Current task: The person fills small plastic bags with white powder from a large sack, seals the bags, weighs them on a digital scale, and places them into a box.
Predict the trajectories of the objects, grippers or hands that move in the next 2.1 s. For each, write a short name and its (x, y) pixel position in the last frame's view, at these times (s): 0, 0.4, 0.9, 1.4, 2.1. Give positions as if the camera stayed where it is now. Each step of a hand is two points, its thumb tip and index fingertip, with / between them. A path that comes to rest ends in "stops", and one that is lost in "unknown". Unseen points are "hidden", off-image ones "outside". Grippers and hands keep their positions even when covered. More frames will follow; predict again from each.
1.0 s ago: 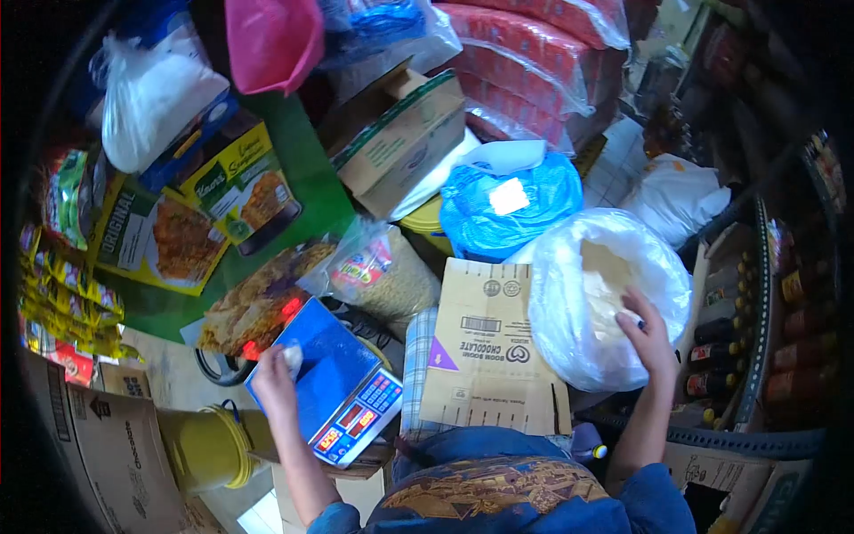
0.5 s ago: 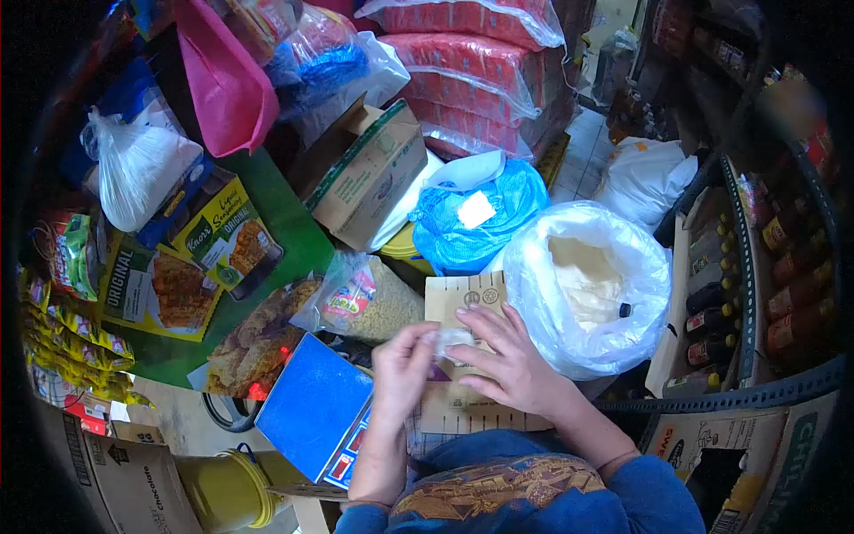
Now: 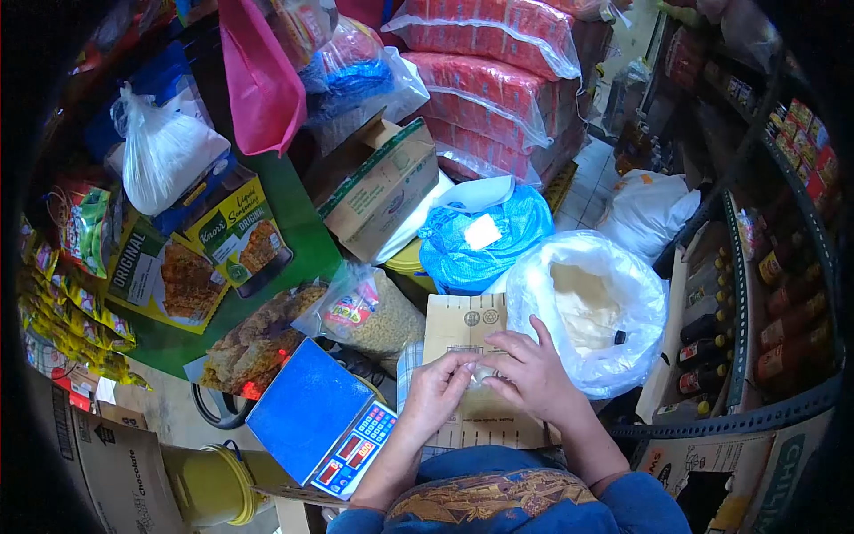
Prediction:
small clear plastic bag of white powder: (479, 376) (461, 378) (452, 382) stops
left hand: (470, 366)/(474, 360) (453, 367)/(457, 362) (442, 367)/(439, 343) (445, 371)/(443, 346) (465, 410)/(464, 364)
right hand: (490, 384)/(483, 359) (480, 382)/(471, 361) (471, 376)/(459, 364) (478, 392)/(472, 375) (466, 385)/(468, 379)

